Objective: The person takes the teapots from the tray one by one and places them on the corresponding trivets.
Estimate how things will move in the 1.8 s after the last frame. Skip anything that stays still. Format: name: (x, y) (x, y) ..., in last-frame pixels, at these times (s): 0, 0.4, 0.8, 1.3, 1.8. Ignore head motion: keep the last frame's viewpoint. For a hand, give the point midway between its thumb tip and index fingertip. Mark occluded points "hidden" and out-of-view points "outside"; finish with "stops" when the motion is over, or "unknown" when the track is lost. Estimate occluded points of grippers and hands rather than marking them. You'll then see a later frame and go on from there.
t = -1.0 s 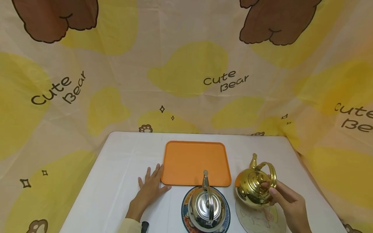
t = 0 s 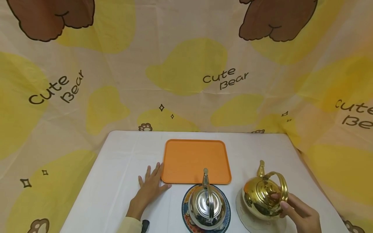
gold metal teapot: (263, 197) (265, 202) (265, 205) stops
right hand: (278, 198) (279, 203) (278, 208) (279, 210) (284, 205)

